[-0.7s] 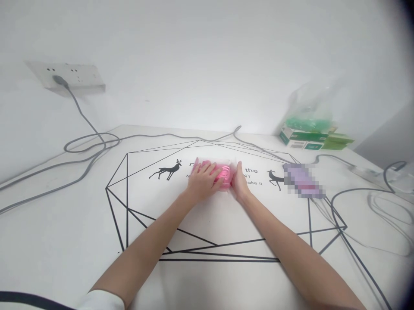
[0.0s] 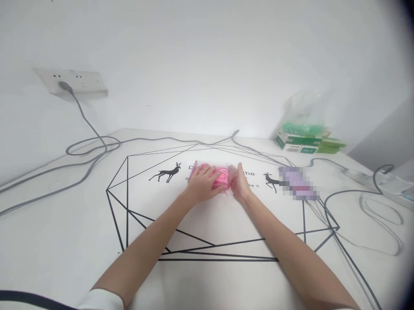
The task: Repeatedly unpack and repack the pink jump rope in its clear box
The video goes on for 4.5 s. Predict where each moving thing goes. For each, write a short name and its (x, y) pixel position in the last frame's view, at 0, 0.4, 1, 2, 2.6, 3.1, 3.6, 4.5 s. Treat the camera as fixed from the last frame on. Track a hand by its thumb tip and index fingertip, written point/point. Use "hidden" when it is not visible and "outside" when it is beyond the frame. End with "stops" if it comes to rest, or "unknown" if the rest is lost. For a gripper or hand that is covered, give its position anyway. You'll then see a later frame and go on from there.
left hand: (225, 187)/(222, 173) (232, 190)/(229, 174) (228, 185)/(229, 175) (228, 183)/(229, 175) (229, 180)/(230, 173) (228, 183)/(238, 176) (229, 184)/(234, 177) (228, 184)/(235, 180)
right hand: (240, 162)/(222, 165) (233, 164)/(229, 164) (238, 177)/(237, 162) (237, 177)/(234, 169) (240, 173)/(239, 162) (234, 178)/(233, 161) (233, 181)/(227, 171) (238, 179)/(231, 173)

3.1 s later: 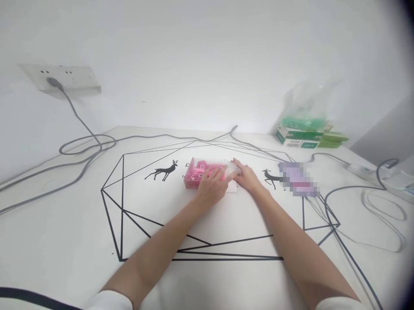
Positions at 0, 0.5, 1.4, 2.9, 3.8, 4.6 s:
left hand: (225, 180)/(235, 173) (226, 182)/(232, 174) (225, 182)/(232, 177) (208, 181)/(209, 171) (206, 186)/(206, 171) (203, 187)/(206, 172)
right hand: (231, 175)/(231, 158) (230, 178)/(225, 168) (235, 176)/(229, 170) (222, 169)/(223, 161) (211, 181)/(214, 168) (216, 177)/(217, 167)

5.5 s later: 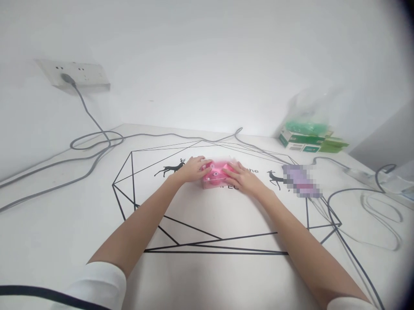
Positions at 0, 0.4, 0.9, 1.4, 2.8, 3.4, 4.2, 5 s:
clear box with pink jump rope: (217, 173) (219, 176) (226, 178) stops
left hand: (212, 168)/(213, 163) (213, 175)/(212, 170) (219, 188)/(219, 177) (219, 188)/(220, 177) (205, 186)/(204, 177) (204, 185)/(205, 179) (205, 180)/(205, 174) (217, 185)/(220, 177)
right hand: (227, 181)/(222, 171) (223, 188)/(222, 177) (238, 190)/(232, 181) (238, 187)/(233, 179) (248, 185)/(247, 179) (249, 185)/(247, 179) (249, 184)/(247, 177) (239, 186)/(233, 178)

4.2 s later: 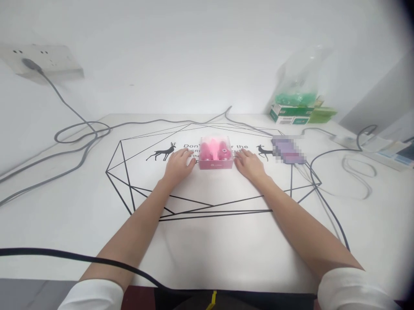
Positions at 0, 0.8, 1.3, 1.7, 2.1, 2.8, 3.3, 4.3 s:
clear box with pink jump rope: (215, 153) (213, 153) (212, 152) (212, 152) (211, 152) (209, 151) stops
left hand: (193, 159)/(194, 154) (205, 161)/(208, 154) (199, 158)/(204, 152) (221, 159)/(213, 149) (228, 162)/(216, 147) (212, 159)/(214, 157) (207, 155)/(216, 153) (208, 156)/(211, 150)
right hand: (237, 159)/(236, 153) (225, 160)/(220, 154) (222, 163)/(216, 157) (225, 149)/(222, 145) (224, 145)/(220, 142) (226, 145)/(223, 146) (223, 149)/(219, 148) (224, 151)/(218, 145)

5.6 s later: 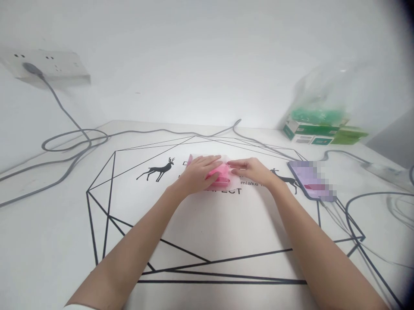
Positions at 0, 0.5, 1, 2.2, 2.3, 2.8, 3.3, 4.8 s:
left hand: (219, 172)/(223, 165) (219, 174)/(223, 164) (235, 190)/(228, 162) unknown
right hand: (232, 172)/(226, 165) (231, 184)/(228, 158) (228, 189)/(225, 159) (230, 165)/(223, 152) (231, 167)/(224, 153) (234, 170)/(226, 164) (229, 186)/(218, 162) (225, 187)/(218, 165)

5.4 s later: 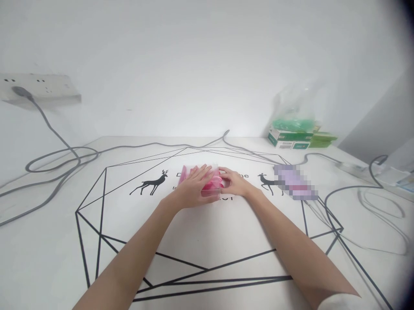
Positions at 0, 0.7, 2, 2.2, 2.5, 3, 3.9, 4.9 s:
left hand: (221, 197)/(217, 171) (221, 197)/(216, 171) (223, 199)/(223, 171) (224, 197)/(230, 183) (233, 213)/(240, 207) (236, 213)/(232, 209) (246, 217)/(237, 200) (244, 217)/(236, 199)

